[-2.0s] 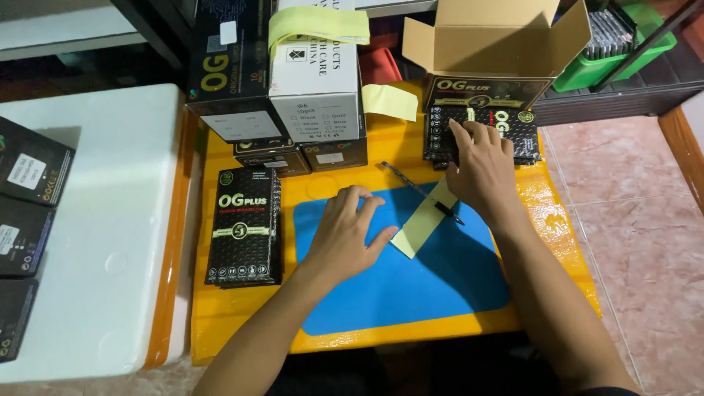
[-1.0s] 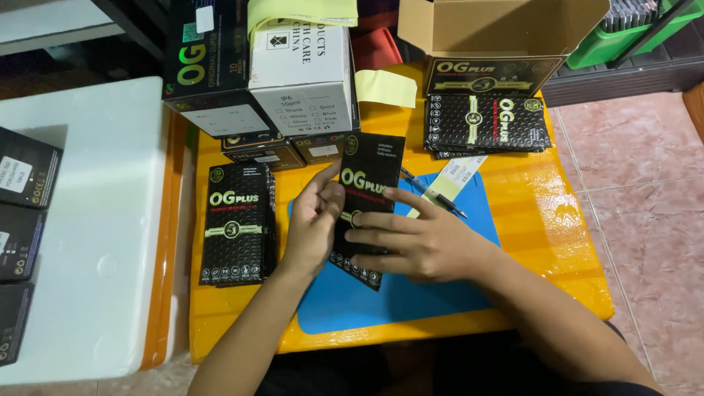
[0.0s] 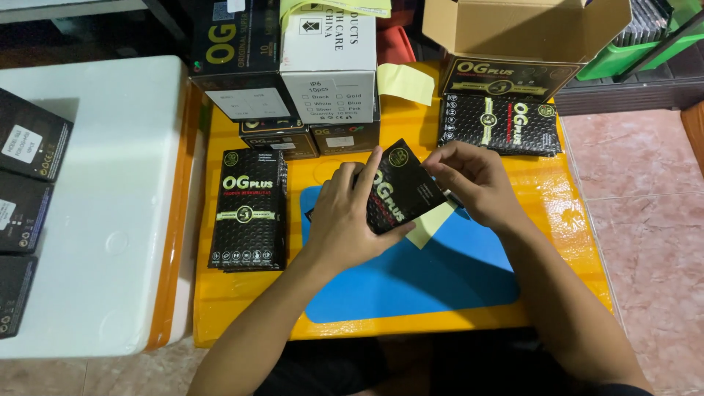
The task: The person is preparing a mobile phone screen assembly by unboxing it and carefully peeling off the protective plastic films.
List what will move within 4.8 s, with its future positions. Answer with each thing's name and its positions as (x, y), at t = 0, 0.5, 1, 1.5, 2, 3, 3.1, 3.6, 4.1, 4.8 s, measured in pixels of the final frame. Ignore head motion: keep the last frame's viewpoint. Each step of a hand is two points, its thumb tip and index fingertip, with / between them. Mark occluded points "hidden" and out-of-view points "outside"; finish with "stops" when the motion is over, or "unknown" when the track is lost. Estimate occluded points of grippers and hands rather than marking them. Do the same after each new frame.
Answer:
black OG Plus sleeve package: (383, 198) (386, 198) (388, 197) (373, 204) (359, 205) stops
phone screen assembly with blue back: hidden hidden (437, 150) (453, 164) (397, 164) (411, 129) (410, 128) (411, 126) (400, 132) (416, 121)
left hand: (413, 228)/(380, 148) (404, 222)/(391, 155) (406, 219)/(384, 149) (400, 210)/(397, 177) (380, 186)/(389, 203) (402, 209)/(409, 194) (403, 206)/(407, 199) (380, 207)/(393, 217) (401, 200)/(384, 222) (411, 204)/(410, 218)
right hand: (434, 169)/(425, 166) (435, 187)/(425, 178) (463, 141)/(455, 147) (515, 110)/(494, 125) (424, 186)/(412, 184) (423, 189)/(412, 165) (420, 188)/(410, 164) (421, 184)/(413, 160) (412, 191)/(403, 170) (424, 187)/(418, 164)

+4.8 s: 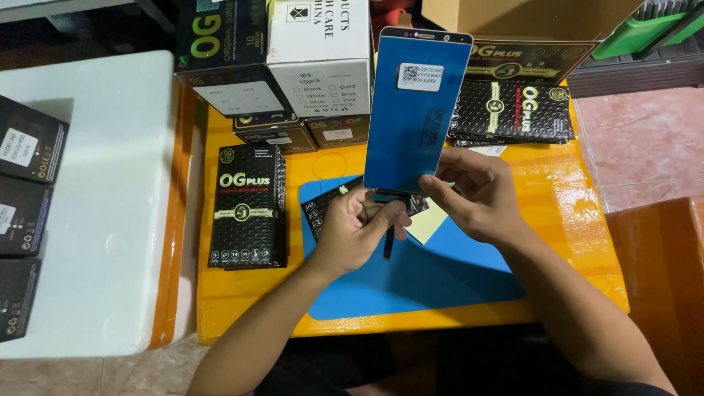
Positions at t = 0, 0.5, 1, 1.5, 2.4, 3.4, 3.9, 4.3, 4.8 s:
phone screen assembly with blue back: (414, 112) (461, 73) (444, 80) (420, 106) (402, 121) (398, 188) (429, 155) (419, 139) (394, 159)
left hand: (409, 201)/(408, 216) (416, 224)/(403, 174) (428, 263)/(437, 255) (418, 262)/(422, 248) (416, 248)/(414, 232) (394, 219)/(406, 225) (405, 214)/(406, 215) (395, 200)/(408, 186) (400, 194)/(391, 183)
right hand: (425, 182)/(418, 158) (453, 140)/(453, 109) (450, 143)/(445, 118) (432, 172)/(426, 148) (430, 190)/(413, 173) (418, 218)/(398, 231) (412, 214)/(417, 165) (410, 208)/(419, 118) (392, 240)/(394, 137)

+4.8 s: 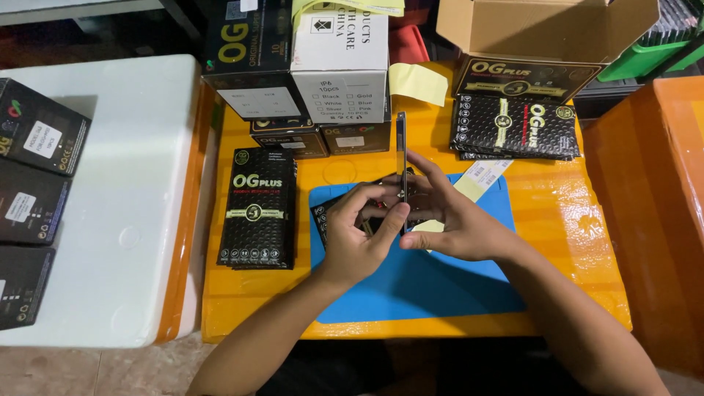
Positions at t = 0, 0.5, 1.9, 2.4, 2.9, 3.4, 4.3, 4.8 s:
phone screen assembly with blue back: (403, 171) (376, 215) (400, 174) (432, 226) (434, 227) (413, 207) (397, 192) (399, 199)
left hand: (408, 204)/(399, 193) (362, 183)/(362, 200) (384, 199)/(372, 151) (427, 234)/(432, 183) (434, 237)/(435, 188) (403, 214)/(400, 171) (399, 193)/(388, 176) (392, 191)/(392, 189)
right hand: (397, 249)/(404, 149) (394, 290)/(376, 191) (431, 210)/(438, 137) (437, 207)/(440, 132) (453, 184)/(430, 143) (412, 241)/(422, 141) (414, 245)/(401, 183) (402, 263)/(397, 188)

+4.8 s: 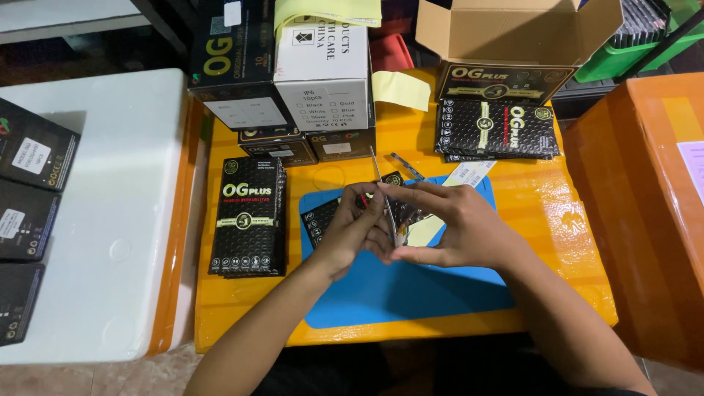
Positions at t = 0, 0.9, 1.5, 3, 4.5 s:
phone screen assembly with blue back: (385, 200) (369, 173) (394, 147) (395, 136) (423, 110)
left hand: (378, 193)/(379, 192) (352, 203)/(349, 170) (395, 236)/(393, 179) (401, 216)/(396, 195) (427, 277)/(432, 268)
right hand: (388, 262)/(381, 190) (470, 194)/(416, 171) (411, 212)/(406, 208) (408, 204)/(402, 191) (442, 169)/(437, 156)

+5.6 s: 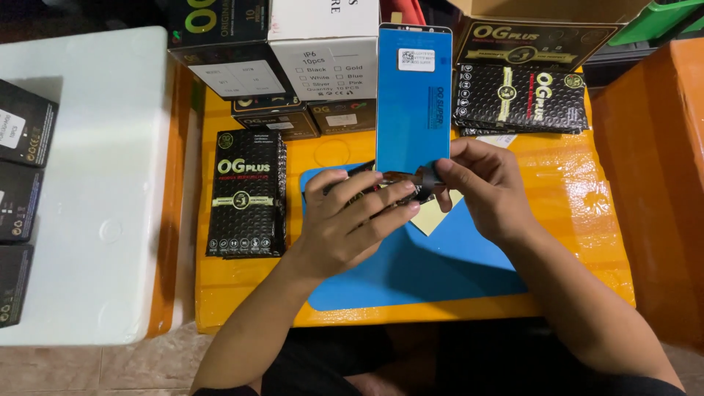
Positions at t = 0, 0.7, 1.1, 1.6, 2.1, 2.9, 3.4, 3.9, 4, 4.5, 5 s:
phone screen assembly with blue back: (414, 101) (398, 179) (350, 147) (365, 131) (405, 129) (384, 105) (374, 101) (391, 117) (393, 118) (389, 119) (360, 123)
clear printed protective film: hidden hidden (353, 147) (368, 131) (406, 129) (387, 166) (398, 180) (431, 170) (432, 168) (432, 150) (376, 185)
left hand: (397, 200)/(418, 196) (385, 208)/(405, 216) (285, 156)/(284, 150) (304, 150)/(304, 140) (384, 185)/(372, 137) (355, 168)/(345, 143) (348, 169)/(339, 148) (373, 191)/(362, 148) (369, 200)/(360, 148) (369, 187)/(353, 132) (314, 161)/(293, 115)
right hand: (444, 165)/(428, 165) (415, 215)/(405, 242) (419, 169)/(439, 128) (440, 147)/(443, 136) (479, 106)/(485, 104) (431, 192)/(429, 206) (475, 166)/(477, 182) (502, 129)/(508, 131) (504, 126)/(514, 129) (493, 119)/(498, 120) (439, 189)/(446, 184)

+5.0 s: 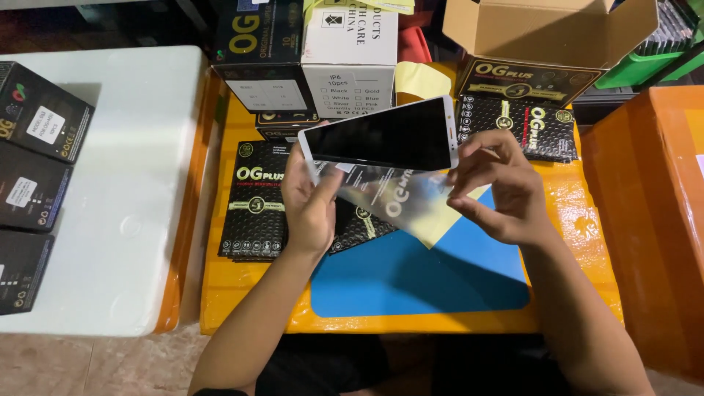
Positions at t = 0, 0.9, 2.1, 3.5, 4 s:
phone screen assembly with blue back: (380, 137) (373, 133) (414, 195) (424, 198) (417, 195)
clear printed protective film: (391, 194) (384, 184) (419, 188) (427, 172) (423, 173)
left hand: (336, 169)/(319, 128) (333, 161)/(322, 130) (368, 195)/(371, 195) (369, 179)/(381, 175) (362, 170)/(350, 198)
right hand: (447, 200)/(454, 195) (443, 189)/(446, 188) (470, 160)/(472, 155) (499, 146)/(496, 151) (493, 157)/(490, 162)

